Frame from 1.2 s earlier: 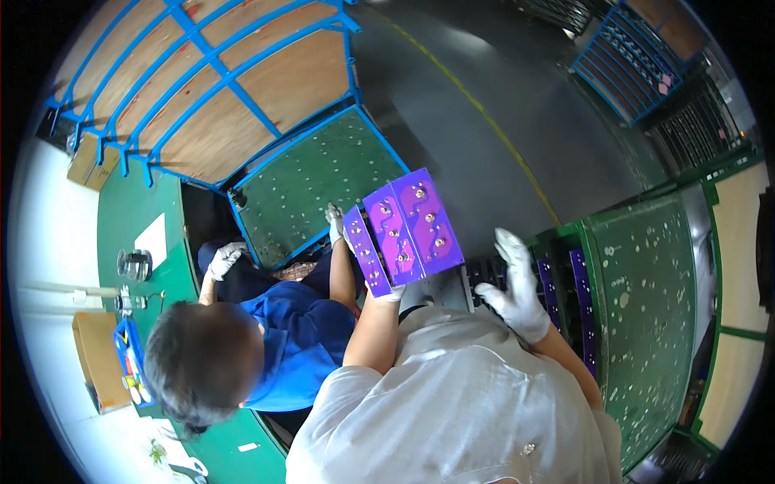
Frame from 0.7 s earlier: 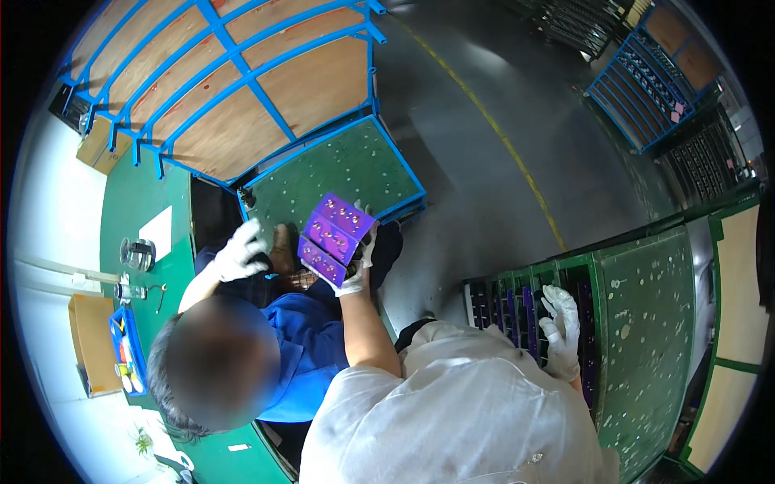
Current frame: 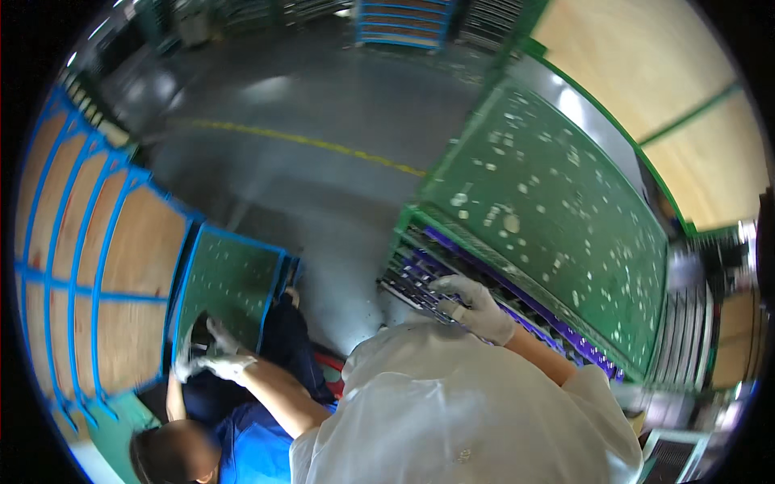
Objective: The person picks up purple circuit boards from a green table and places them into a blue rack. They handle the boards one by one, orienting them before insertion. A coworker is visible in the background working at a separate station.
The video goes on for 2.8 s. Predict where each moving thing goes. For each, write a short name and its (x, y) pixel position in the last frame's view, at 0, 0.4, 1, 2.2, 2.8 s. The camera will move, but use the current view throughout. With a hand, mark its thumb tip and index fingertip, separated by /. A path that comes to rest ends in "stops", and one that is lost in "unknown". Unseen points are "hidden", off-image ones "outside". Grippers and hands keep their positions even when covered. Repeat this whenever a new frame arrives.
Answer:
green hinged shelf with plywood underside: (555, 218) (555, 218) (593, 254) (651, 161) (659, 189)
left hand: (199, 345)/(199, 326) (370, 229)/(361, 208) (371, 178)/(370, 162) (602, 295)/(608, 265) (572, 335)/(581, 313)
right hand: (446, 306)/(437, 290) (519, 332)/(515, 329) (592, 361)/(603, 359) (661, 211)/(660, 181) (594, 311)/(575, 286)

